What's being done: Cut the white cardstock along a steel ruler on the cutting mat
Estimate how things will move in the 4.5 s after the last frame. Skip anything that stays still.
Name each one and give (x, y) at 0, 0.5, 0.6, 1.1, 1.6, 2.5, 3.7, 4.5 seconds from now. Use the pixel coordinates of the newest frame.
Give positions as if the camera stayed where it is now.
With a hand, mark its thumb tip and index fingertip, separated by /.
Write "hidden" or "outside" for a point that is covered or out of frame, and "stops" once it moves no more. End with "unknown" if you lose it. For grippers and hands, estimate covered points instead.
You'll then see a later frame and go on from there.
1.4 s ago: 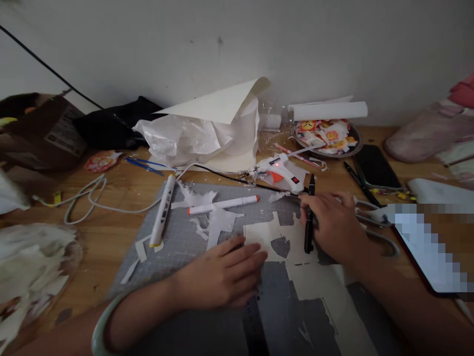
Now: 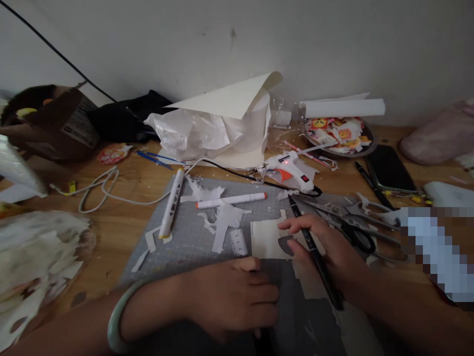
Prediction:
steel ruler: (261, 331) (258, 268) (262, 262) (286, 193) (274, 209) (285, 258) (281, 261) (281, 261)
black pen: (315, 253) (318, 293) (323, 290) (337, 227) (326, 235) (335, 278) (324, 287) (322, 285)
white cardstock with cutouts: (302, 262) (302, 262) (302, 262) (310, 258) (304, 263) (298, 279) stops
left hand: (260, 332)/(260, 321) (265, 267)/(262, 264) (267, 276)/(273, 267) (275, 307)/(290, 271) (268, 302)/(277, 273) (250, 316)/(261, 288) (245, 299)/(251, 274) (245, 296)/(252, 274)
right hand: (292, 243)/(288, 234) (298, 297)/(301, 298) (306, 278)/(310, 292) (304, 224)/(322, 211) (301, 227)/(299, 214) (337, 268)/(311, 256) (325, 275)/(306, 263) (326, 273)/(305, 267)

